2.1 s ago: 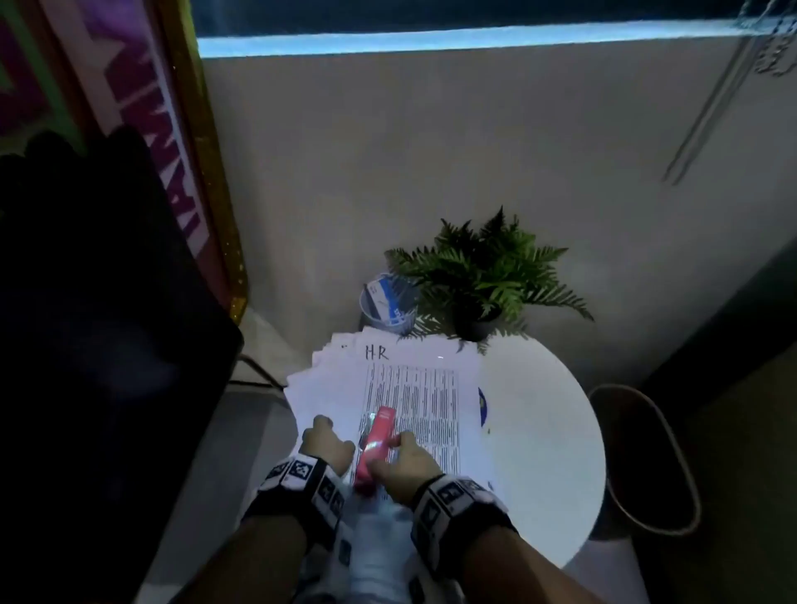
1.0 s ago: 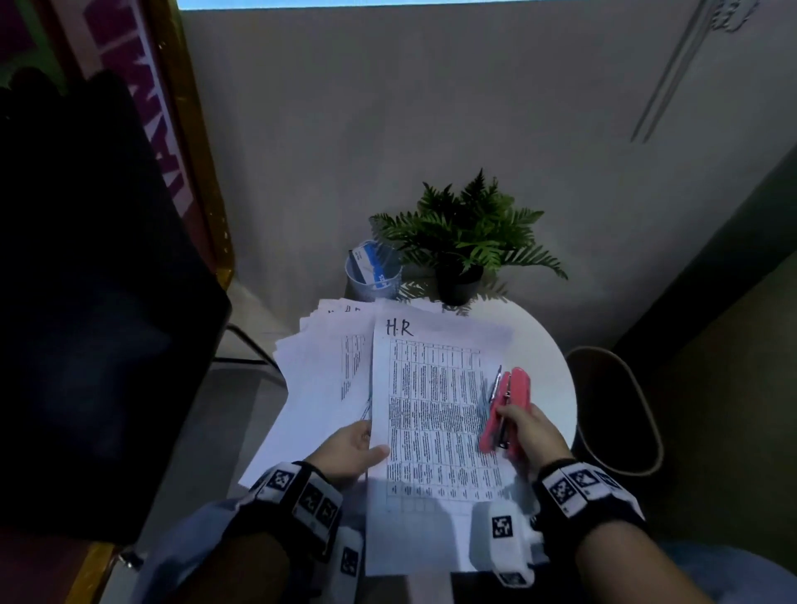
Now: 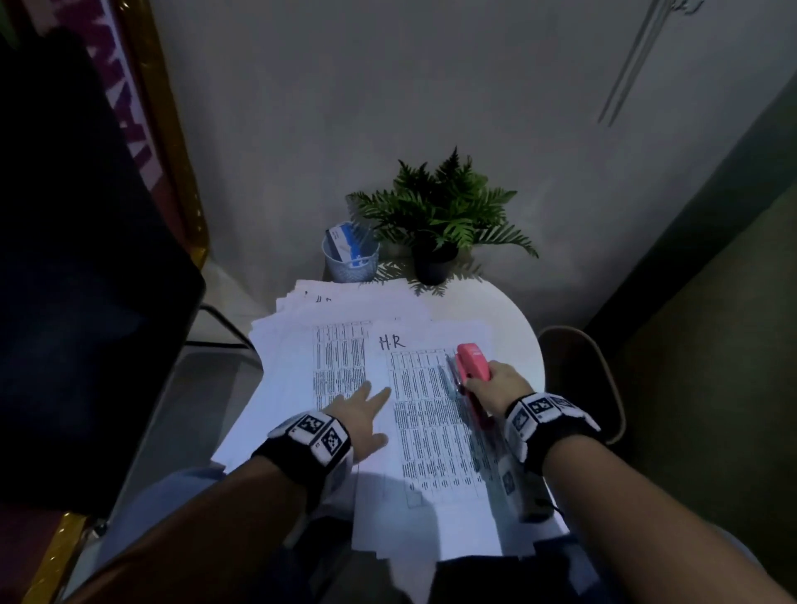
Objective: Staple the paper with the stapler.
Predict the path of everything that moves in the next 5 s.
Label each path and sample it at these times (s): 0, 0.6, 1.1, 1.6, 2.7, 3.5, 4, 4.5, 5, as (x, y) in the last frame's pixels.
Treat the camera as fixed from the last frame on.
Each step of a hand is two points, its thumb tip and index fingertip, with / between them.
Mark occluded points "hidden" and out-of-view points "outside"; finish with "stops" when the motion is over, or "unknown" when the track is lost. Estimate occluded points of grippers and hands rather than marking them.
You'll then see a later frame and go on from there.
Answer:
pink stapler: (473, 376) (453, 372) (449, 362) (438, 355) (440, 352) (484, 348) (493, 346) stops
set of printed sheets marked HR: (433, 430) (428, 450) (429, 455) (427, 452) (435, 454) (436, 457) (428, 434) (419, 428) (420, 433)
left hand: (387, 436)/(388, 389) (395, 402)/(397, 356) (415, 393)/(428, 359) (417, 393)/(425, 353) (415, 397)/(424, 355) (403, 379)/(387, 343) (402, 354)/(413, 338) (418, 347)/(418, 352) (420, 339)/(408, 360)
right hand: (465, 381)/(478, 377) (453, 385)/(459, 380) (450, 365)/(461, 354) (440, 361)/(448, 343) (438, 357)/(448, 347) (482, 354)/(496, 349) (433, 343)/(436, 350) (430, 349)/(430, 363) (430, 346)/(432, 362)

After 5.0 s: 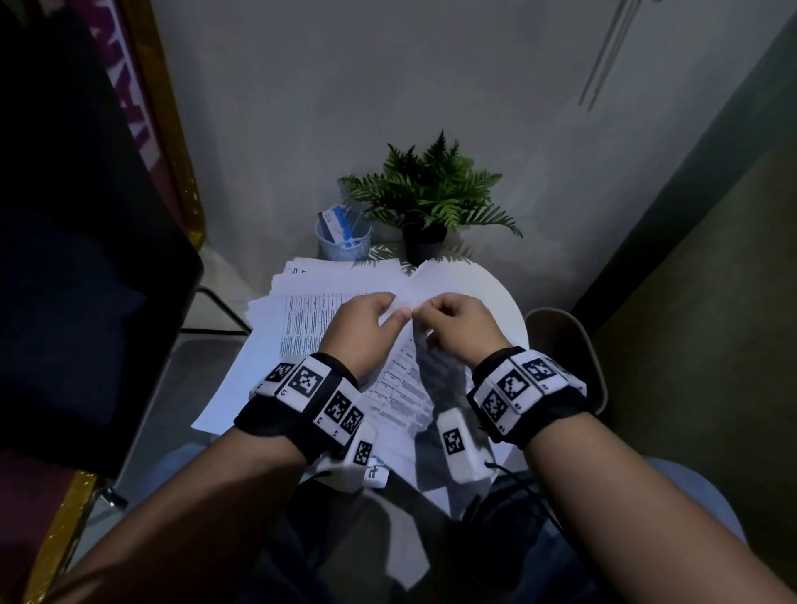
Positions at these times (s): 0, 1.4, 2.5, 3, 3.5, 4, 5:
pink stapler: (480, 321) (480, 321) (459, 317) (472, 274) (393, 333) stops
set of printed sheets marked HR: (408, 392) (447, 388) (400, 391) (435, 394) (433, 412) stops
left hand: (409, 306)/(397, 326) (404, 295)/(400, 294) (332, 350)/(331, 340) (365, 349)/(361, 325) (365, 363)/(376, 345) (354, 366)/(378, 349) (364, 362)/(376, 347)
right hand: (418, 313)/(419, 327) (590, 294)/(580, 291) (446, 325)/(463, 309) (466, 255)/(476, 241) (390, 340)/(392, 324) (384, 340)/(385, 329) (384, 334)/(389, 326)

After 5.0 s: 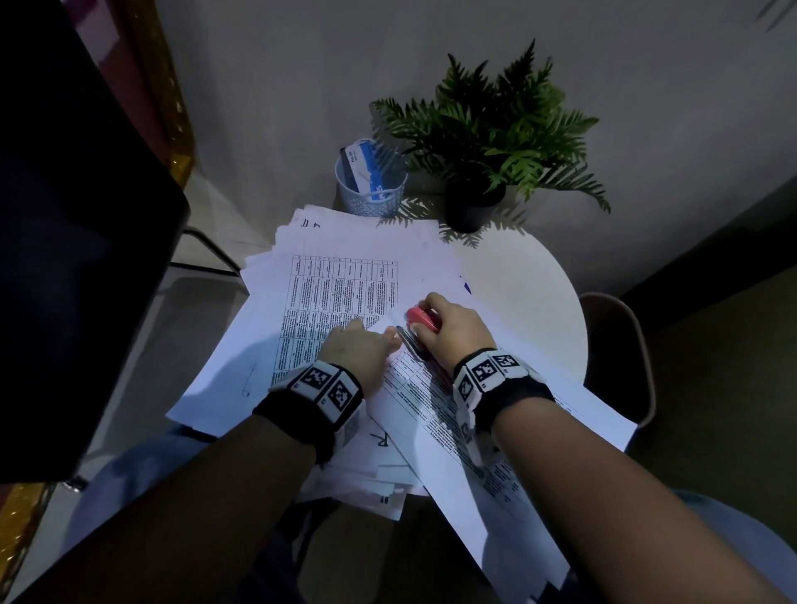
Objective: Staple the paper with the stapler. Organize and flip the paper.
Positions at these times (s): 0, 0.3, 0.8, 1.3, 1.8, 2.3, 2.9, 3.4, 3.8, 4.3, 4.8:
pink stapler: (422, 324) (514, 308) (539, 322) stops
set of printed sheets marked HR: (458, 421) (463, 405) (453, 401) (447, 431) (437, 413) (438, 383) (414, 337) (492, 238) (503, 208) (469, 232) (452, 251)
left hand: (384, 353)/(399, 334) (386, 354)/(372, 313) (388, 335)/(411, 318) (395, 359)/(418, 354) (400, 318)/(399, 339) (367, 300)/(350, 288) (368, 208)/(329, 192) outside (370, 161)/(266, 101) (356, 178)/(355, 154) (360, 252)/(354, 239)
right hand: (413, 323)/(420, 312) (508, 302)/(523, 291) (443, 312)/(447, 314) (426, 335)/(430, 340) (467, 310)/(461, 319) (738, 289)/(727, 294) (637, 257)/(637, 250) (561, 221)/(574, 197) (555, 228)/(574, 190) (567, 231)/(597, 195) (517, 254)/(569, 221)

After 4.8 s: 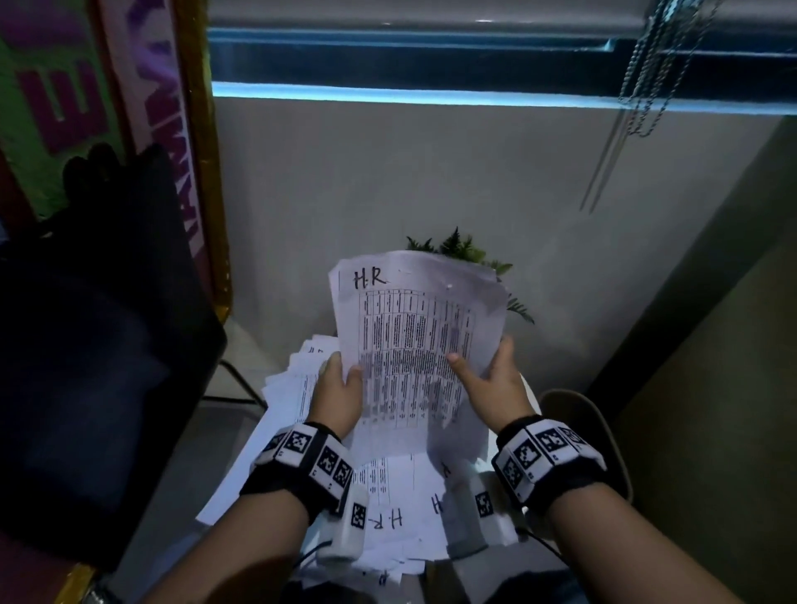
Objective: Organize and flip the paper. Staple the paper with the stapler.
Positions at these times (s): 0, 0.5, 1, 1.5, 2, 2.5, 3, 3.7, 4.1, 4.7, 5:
pink stapler: (486, 403) (486, 403) (486, 403) (486, 403) (486, 403) (470, 402) (501, 334) (473, 343) (481, 336) (488, 415) (517, 422)
set of printed sheets marked HR: (415, 355) (404, 354) (404, 402) (397, 398) (374, 432) (363, 429) (375, 428) (380, 432) (377, 445) (400, 416) (459, 457)
left hand: (355, 361)/(350, 353) (332, 328)/(336, 293) (307, 386)/(282, 366) (298, 380)/(289, 370) (380, 363)/(390, 345) (372, 378)/(385, 351) (381, 375)/(394, 345) (392, 377)/(407, 338) (396, 385)/(391, 361) (341, 346)/(338, 341) (343, 405)/(334, 404)
right hand: (452, 352)/(486, 330) (478, 320)/(474, 313) (477, 389)/(490, 373) (488, 376)/(488, 373) (420, 382)/(420, 378) (462, 390)/(489, 397) (487, 331)/(514, 323) (470, 300)/(465, 315) (473, 292)/(466, 305) (471, 376)/(463, 398) (492, 391)/(498, 414)

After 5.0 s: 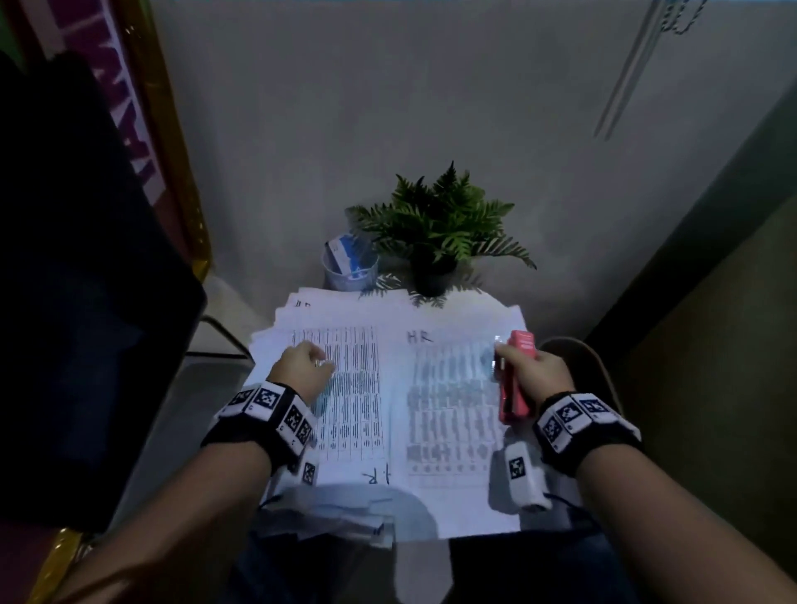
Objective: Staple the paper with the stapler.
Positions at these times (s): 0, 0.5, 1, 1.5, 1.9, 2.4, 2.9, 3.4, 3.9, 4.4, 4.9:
pink stapler: (516, 375) (534, 366) (484, 353) (464, 335) (520, 291) (445, 383) (425, 360) (414, 345) (413, 344) (417, 348) (417, 350)
set of printed sheets marked HR: (455, 411) (494, 361) stops
set of printed sheets marked HR: (342, 399) (337, 396) (344, 387) (357, 370) (418, 396) (402, 449) (414, 455) (411, 451) (416, 450) (419, 450) (419, 443)
left hand: (332, 361)/(322, 360) (332, 381)/(264, 354) (295, 342)/(277, 342) (303, 339)/(292, 317) (351, 333)/(353, 320) (344, 386)/(333, 347) (399, 387)/(398, 349) (403, 385)/(402, 345) (406, 385)/(401, 344) (407, 386)/(402, 344) (365, 383)/(369, 354)
right hand: (490, 343)/(496, 366) (512, 342)/(522, 356) (465, 321)/(472, 349) (456, 292)/(443, 307) (504, 224)/(507, 263) (427, 371)/(463, 356) (430, 374)/(440, 353) (414, 354)/(424, 342) stops

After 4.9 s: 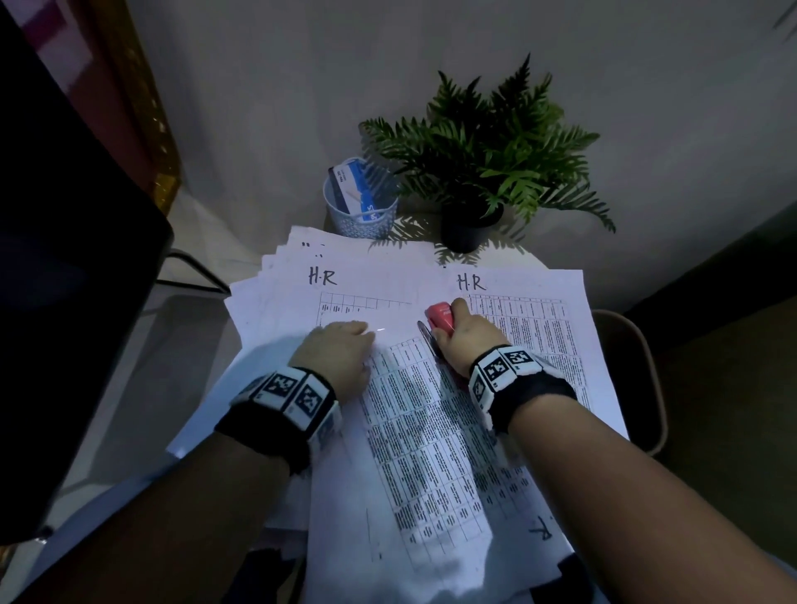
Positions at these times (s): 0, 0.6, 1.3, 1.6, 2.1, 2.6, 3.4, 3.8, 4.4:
pink stapler: (440, 323) (400, 325) (401, 322) (402, 324) (414, 332) (527, 334) (603, 426) (603, 426) hidden
set of printed sheets marked HR: (436, 442) (418, 454) (423, 452) (422, 452) (423, 450) (435, 446) (446, 477) (444, 499) (449, 473)
left hand: (373, 362)/(380, 323) (364, 369)/(383, 329) (363, 371)/(382, 325) (365, 371)/(383, 325) (369, 357)/(382, 329) (361, 354)/(353, 329) (399, 401)/(416, 387) (415, 399)/(415, 394) (398, 377)/(393, 383)
right hand: (437, 328)/(452, 311) (396, 333)/(410, 316) (392, 325)/(411, 313) (394, 326)/(413, 315) (407, 335)/(424, 325) (515, 342)/(545, 326) (421, 383)/(437, 397) (427, 392)/(428, 409) (520, 315)/(515, 331)

